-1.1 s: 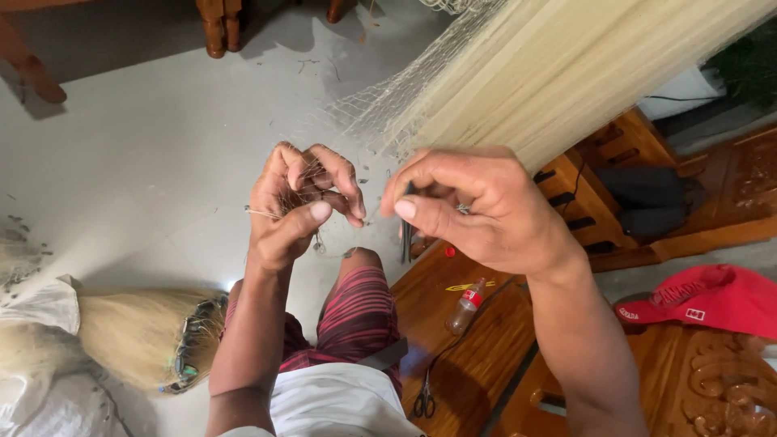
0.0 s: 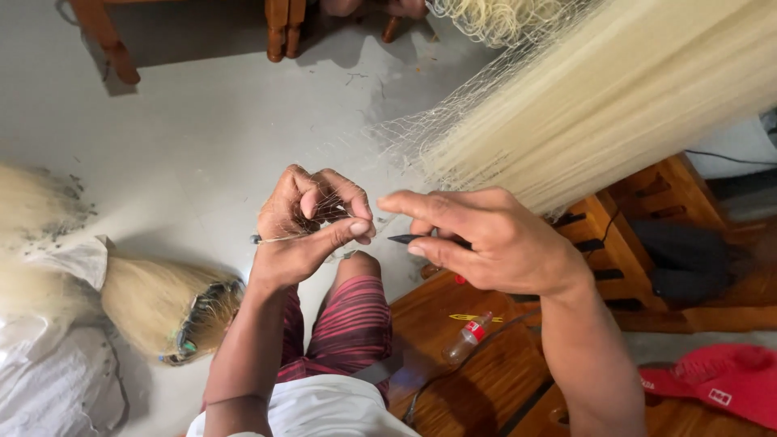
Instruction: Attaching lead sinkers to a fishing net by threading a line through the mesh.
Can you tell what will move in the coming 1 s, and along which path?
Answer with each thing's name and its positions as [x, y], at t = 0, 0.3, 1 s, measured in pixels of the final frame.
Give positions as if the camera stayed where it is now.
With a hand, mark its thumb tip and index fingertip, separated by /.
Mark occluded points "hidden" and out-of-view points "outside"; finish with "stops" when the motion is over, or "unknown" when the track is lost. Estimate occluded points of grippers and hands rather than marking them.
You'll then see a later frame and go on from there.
small black thread snips: [425, 238] [444, 211] [469, 243]
right hand: [410, 250]/[389, 197] [445, 223]/[422, 197] [476, 245]/[456, 229]

